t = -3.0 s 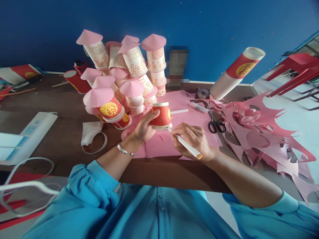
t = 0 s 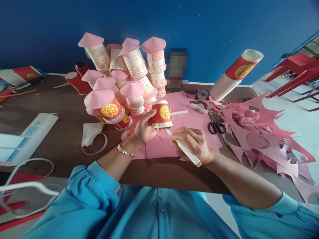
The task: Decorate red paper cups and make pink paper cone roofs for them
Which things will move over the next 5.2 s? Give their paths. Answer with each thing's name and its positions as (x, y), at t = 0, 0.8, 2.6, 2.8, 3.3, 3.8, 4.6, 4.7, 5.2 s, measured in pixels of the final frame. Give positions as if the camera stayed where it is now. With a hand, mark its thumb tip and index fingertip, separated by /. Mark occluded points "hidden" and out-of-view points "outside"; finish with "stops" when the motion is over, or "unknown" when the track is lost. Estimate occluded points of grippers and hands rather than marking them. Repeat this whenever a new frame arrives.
red paper cup with gold emblem: (161, 114) (159, 117) (167, 119) (168, 117) (168, 117) (166, 115) (174, 126) (176, 131) (177, 133)
white marker with orange end: (185, 149) (186, 141) (185, 120) (187, 118) (187, 118) (186, 115) (196, 120) (197, 116) (195, 105)
left hand: (156, 108)/(165, 106) (154, 107)/(164, 107) (165, 124)/(162, 104) (173, 126)/(170, 106) (175, 128)/(168, 104) (175, 127)/(166, 106) (180, 138)/(174, 118) (180, 143)/(178, 121) (164, 133)/(173, 122)
right hand: (173, 139)/(171, 140) (175, 137)/(171, 128) (174, 123)/(179, 110) (178, 120)/(181, 109) (179, 120)/(181, 109) (175, 120)/(183, 103) (186, 113)/(184, 107) (189, 111)/(184, 107) (190, 112)/(187, 100)

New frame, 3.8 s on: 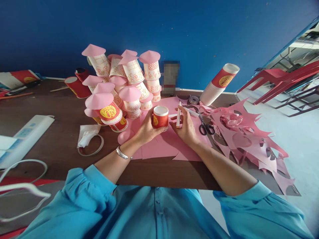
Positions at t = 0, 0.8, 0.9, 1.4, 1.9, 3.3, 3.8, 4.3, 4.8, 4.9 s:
red paper cup with gold emblem: (160, 118) (168, 127) (170, 132) stops
white marker with orange end: (178, 116) (188, 122) (189, 118) (186, 108) (178, 114) (171, 120) (171, 118) (168, 112) (172, 113) (171, 115)
left hand: (169, 128)/(161, 109) (173, 138)/(168, 119) (174, 142)/(172, 122) (159, 134)/(167, 123) (156, 118)/(158, 120) (165, 121)/(165, 120) (159, 115)/(160, 114) (158, 116)/(160, 116) (165, 116)/(165, 115) (166, 117)/(166, 113)
right hand: (169, 121)/(176, 107) (179, 115)/(177, 110) (181, 114)/(177, 110) (183, 115)/(180, 104) (177, 116)/(174, 114) (173, 121)/(168, 120) (175, 119)/(172, 118) (175, 113)/(173, 114) stops

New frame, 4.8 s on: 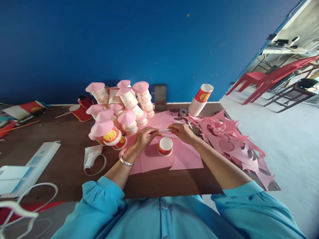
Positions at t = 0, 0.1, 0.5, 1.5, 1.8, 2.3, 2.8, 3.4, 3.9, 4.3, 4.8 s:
red paper cup with gold emblem: (165, 147) (165, 147) (165, 147) (165, 147) (165, 147) (166, 147) (153, 135) (156, 140) (156, 140) stops
white marker with orange end: (163, 130) (164, 132) (168, 135) stops
white and blue glue stick: (182, 124) (182, 124) (182, 124) (182, 124) (182, 124) (182, 124) (182, 124) (180, 121) (171, 123) (162, 131) (186, 112)
small clear glue cap: hidden hidden hidden hidden hidden hidden hidden hidden (163, 122) (153, 134) (147, 140)
left hand: (158, 132)/(159, 131) (160, 132)/(160, 128) (154, 128)/(158, 124) (151, 142)/(156, 142) (151, 140)/(155, 139) (166, 157)/(165, 141) (154, 142)/(151, 133) (157, 145)/(153, 135) (157, 146)/(149, 128) (157, 135)/(156, 131) (148, 144)/(148, 141)
right hand: (169, 129)/(167, 130) (168, 129)/(166, 130) (175, 128)/(171, 126) (168, 115)/(164, 106) (176, 125)/(173, 120) (173, 151)/(165, 138) (168, 142)/(163, 137) (185, 123)/(181, 122) (171, 124)/(168, 122) (162, 131)/(159, 131) (192, 107)/(186, 111)

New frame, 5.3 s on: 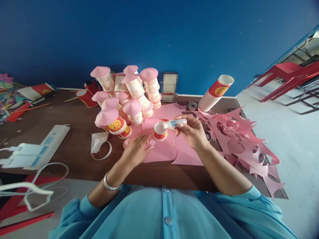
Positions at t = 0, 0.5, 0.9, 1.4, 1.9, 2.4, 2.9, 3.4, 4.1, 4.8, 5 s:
white and blue glue stick: (175, 123) (161, 129) (160, 136) (165, 140) (164, 141) (164, 142) (163, 140) (187, 123) (175, 124) stops
left hand: (151, 144)/(152, 137) (159, 133)/(158, 129) (160, 138)/(160, 133) (166, 142)/(165, 138) (167, 144)/(165, 139) (167, 144)/(164, 140) (165, 142)/(162, 139) (158, 141)/(152, 121) (159, 136)/(161, 124) (159, 138)/(161, 126) (161, 139)/(162, 127)
right hand: (178, 124)/(175, 120) (166, 131)/(164, 127) (170, 127)/(170, 143) (177, 130)/(173, 143) (175, 130)/(175, 148) (178, 134)/(171, 145) (174, 137)/(171, 147) (191, 124)/(193, 121) (172, 126)/(175, 123) (171, 127)/(171, 124) (170, 128)/(171, 125)

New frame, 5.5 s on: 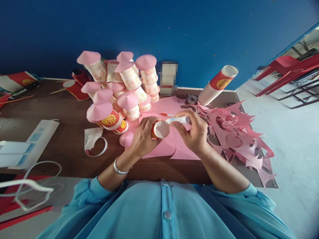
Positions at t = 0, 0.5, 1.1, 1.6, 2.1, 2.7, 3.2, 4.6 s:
white and blue glue stick: (178, 120) (177, 131) (177, 130) (177, 126) (174, 124) (172, 125) (174, 133) (178, 130)
left hand: (159, 133)/(160, 121) (157, 129)/(155, 118) (158, 129)/(156, 118) (160, 129)/(159, 120) stops
right hand: (172, 121)/(175, 119) (170, 131)/(175, 130) (171, 131)/(175, 129) (170, 127)/(174, 124) (170, 122)/(173, 121) (166, 126)/(170, 124) (166, 135)/(169, 131) (171, 131)/(174, 128)

